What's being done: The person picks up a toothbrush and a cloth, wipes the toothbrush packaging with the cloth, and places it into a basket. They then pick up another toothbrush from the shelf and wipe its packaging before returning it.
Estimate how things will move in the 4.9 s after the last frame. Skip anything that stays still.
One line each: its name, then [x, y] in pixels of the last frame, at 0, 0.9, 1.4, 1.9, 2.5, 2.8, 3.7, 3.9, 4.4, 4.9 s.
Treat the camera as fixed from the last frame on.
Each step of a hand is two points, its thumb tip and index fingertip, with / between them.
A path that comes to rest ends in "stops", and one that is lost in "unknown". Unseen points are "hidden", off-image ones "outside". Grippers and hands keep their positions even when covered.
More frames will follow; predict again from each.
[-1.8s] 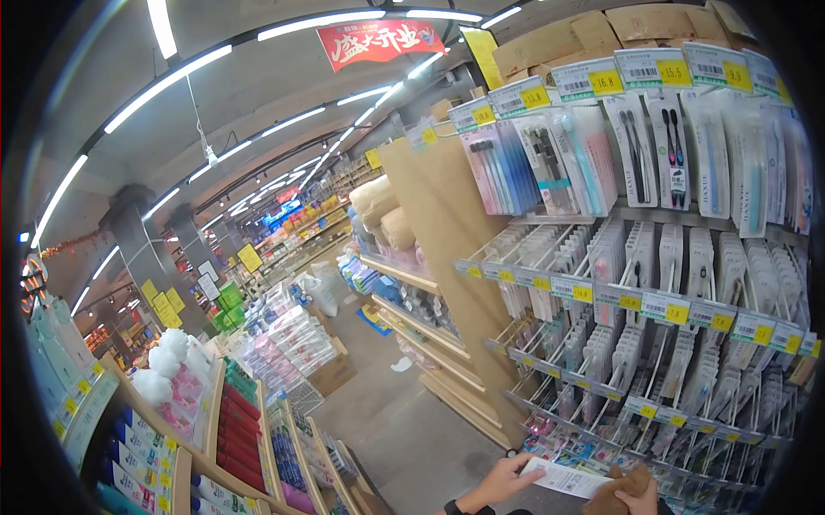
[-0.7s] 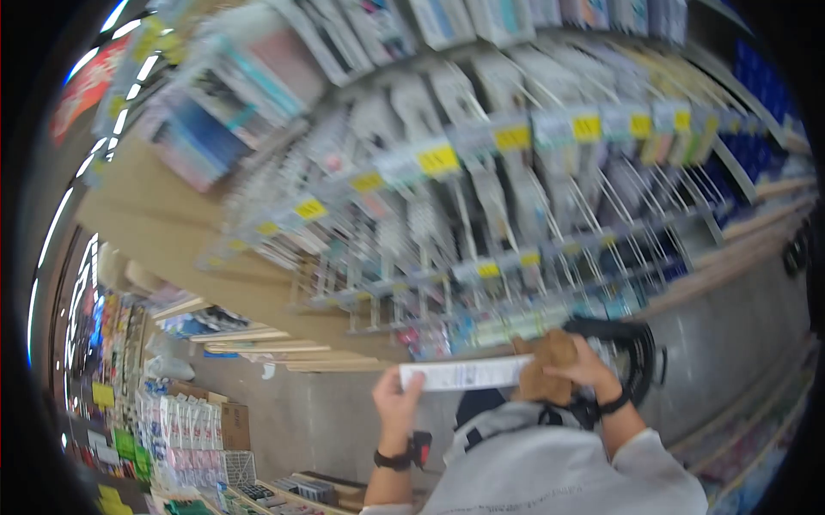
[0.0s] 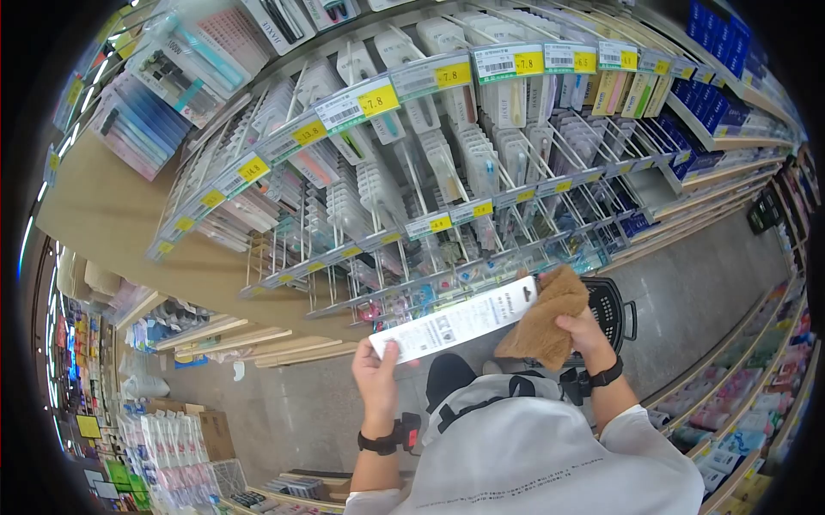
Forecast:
packaged pink toothbrush: [454, 323] [483, 276] [491, 303] [516, 293] [453, 278] [454, 311] [436, 308] [423, 317] [446, 296] [508, 285]
brown cloth: [547, 319] [478, 349] [541, 295] [555, 297] [472, 358] [455, 374] [497, 343] [489, 350] [511, 332] [564, 324]
left hand: [388, 342]/[385, 334] [439, 352]/[438, 346] [449, 359]/[447, 359] [466, 352]/[459, 344] [431, 354]/[428, 334] [435, 368]/[432, 345] [446, 368]/[444, 350] [444, 376]/[442, 356] [463, 358]/[460, 344] [500, 338]/[494, 289]
right hand: [556, 316]/[548, 277] [474, 345]/[479, 307] [537, 286]/[544, 259] [546, 304]/[551, 270] [467, 367]/[463, 336] [459, 381]/[436, 347] [494, 344]/[493, 301] [483, 352]/[481, 308] [508, 326]/[526, 289] [561, 336]/[578, 285]

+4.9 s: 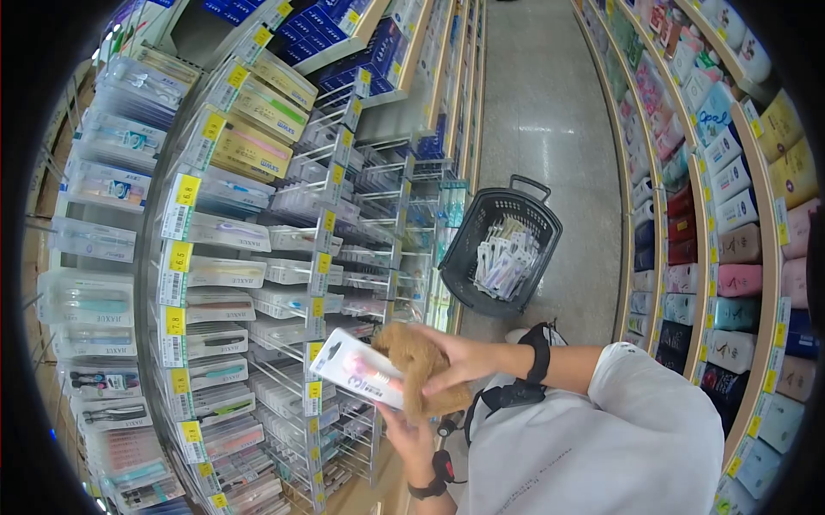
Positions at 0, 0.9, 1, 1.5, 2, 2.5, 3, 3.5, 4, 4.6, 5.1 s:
packaged pink toothbrush: [376, 379] [407, 418] [410, 423] [380, 427] [354, 472] [374, 445] [379, 430] [372, 427] [369, 417] [371, 428] [370, 426]
brown cloth: [420, 371] [406, 388] [398, 386] [401, 424] [412, 423] [403, 427] [410, 425] [415, 420] [413, 404] [417, 414] [414, 415]
left hand: [421, 407]/[373, 394] [439, 455]/[405, 442] [443, 458]/[411, 444] [428, 454]/[389, 449] [397, 483]/[367, 487] [422, 466]/[393, 461] [425, 448]/[400, 444] [418, 441]/[395, 441] [406, 435]/[390, 427] [413, 440]/[393, 433] [412, 440]/[395, 432]
right hand: [423, 389]/[399, 325] [383, 386]/[376, 372] [382, 384]/[377, 372] [386, 425]/[376, 407] [410, 435]/[391, 409] [388, 419]/[387, 418] [407, 441]/[397, 427] [419, 433]/[408, 424] [416, 411]/[398, 398] [419, 426]/[405, 413] [418, 429]/[407, 415]

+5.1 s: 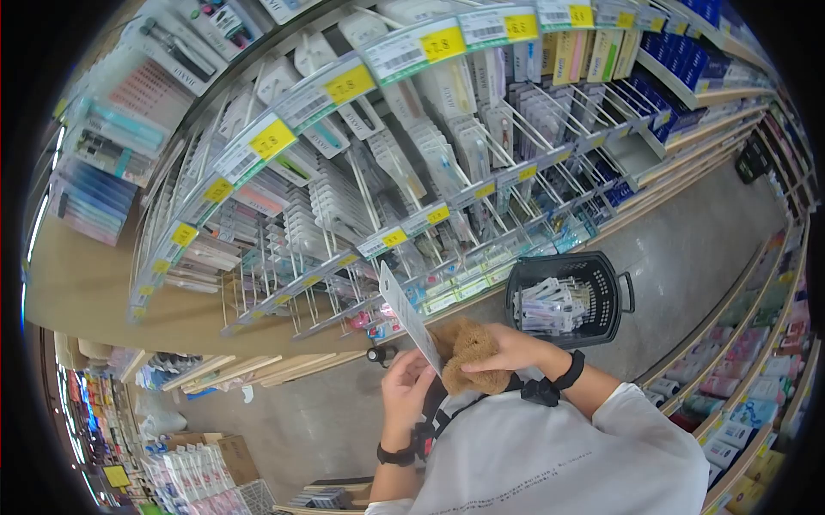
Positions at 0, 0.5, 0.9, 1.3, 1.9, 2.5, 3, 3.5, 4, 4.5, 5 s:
packaged pink toothbrush: [411, 322] [419, 323] [437, 317] [426, 345] [411, 364] [412, 369] [412, 362] [402, 349] [422, 337] [439, 323] [457, 312]
brown cloth: [469, 357] [466, 353] [460, 360] [466, 349] [457, 356] [455, 362] [455, 367] [460, 366] [451, 365] [465, 355] [487, 320]
left hand: [432, 369]/[426, 349] [433, 369]/[421, 344] [439, 362]/[430, 344] [453, 373]/[437, 348] [449, 381]/[422, 346] [452, 382]/[420, 356] [434, 376]/[416, 362] [416, 373]/[410, 363] [423, 366]/[417, 357] [426, 366]/[419, 357] [444, 379]/[442, 379]
right hand: [465, 373]/[456, 349] [456, 365]/[448, 337] [444, 384]/[425, 332] [461, 380]/[446, 328] [458, 384]/[434, 340] [456, 388]/[431, 346] [442, 387]/[433, 355] [440, 376]/[437, 348] [445, 372]/[429, 335] [455, 356]/[451, 335] [477, 312]/[477, 288]

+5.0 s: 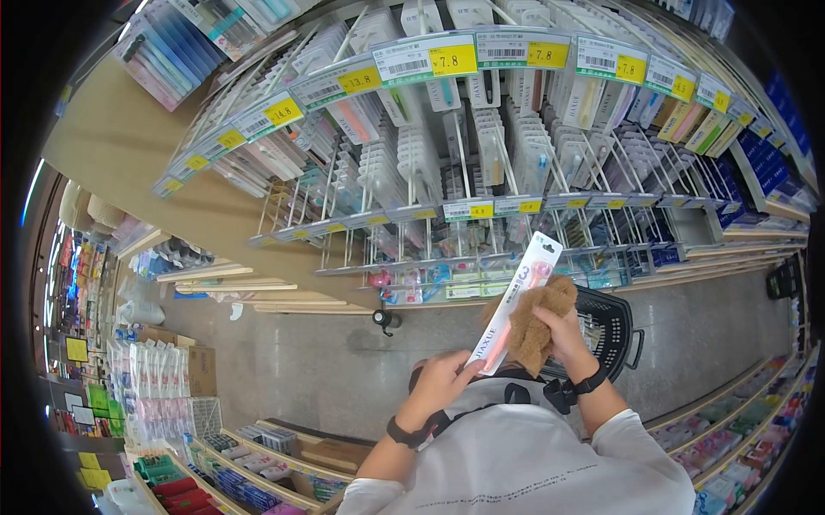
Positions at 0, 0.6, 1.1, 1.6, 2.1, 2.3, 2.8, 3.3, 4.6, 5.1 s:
packaged pink toothbrush: [514, 304] [486, 329] [473, 343] [445, 339] [460, 356] [461, 353] [448, 331] [511, 320] [351, 292] [374, 282]
brown cloth: [538, 322] [570, 303] [547, 319] [531, 337] [501, 352] [494, 345] [509, 303] [572, 296] [461, 379] [522, 304]
left hand: [479, 364]/[474, 364] [441, 356]/[439, 353] [428, 365]/[427, 356] [403, 353]/[401, 344] [469, 366]/[460, 355] [473, 357]/[465, 346] [431, 352]/[423, 345] [473, 362]/[470, 354] [406, 350]/[410, 345] [412, 349]/[415, 342]
right hand: [533, 311]/[537, 288] [579, 298]/[577, 276] [544, 313]/[551, 284] [523, 335]/[523, 304] [498, 363]/[490, 330] [490, 357]/[488, 324] [506, 324]/[505, 291] [572, 288]/[575, 272] [468, 385]/[447, 358] [532, 309]/[542, 286]

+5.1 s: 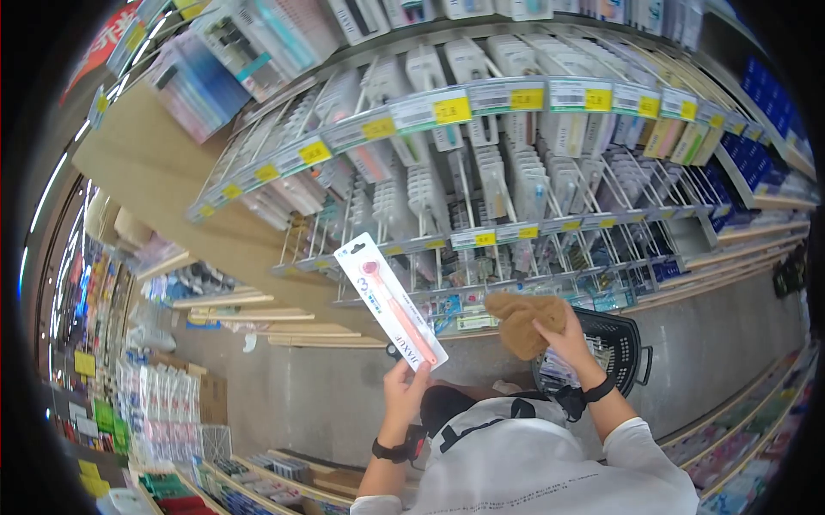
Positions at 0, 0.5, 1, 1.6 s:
packaged pink toothbrush: [391, 304] [390, 304] [349, 299] [354, 272]
brown cloth: [526, 322] [603, 274] [462, 195] [474, 214]
left hand: [426, 364]/[429, 358] [413, 363]/[416, 357] [363, 358]/[366, 352] [353, 336]/[360, 329]
right hand: [535, 325]/[544, 304] [632, 272]/[631, 255] [498, 179]/[491, 166] [510, 206]/[528, 185]

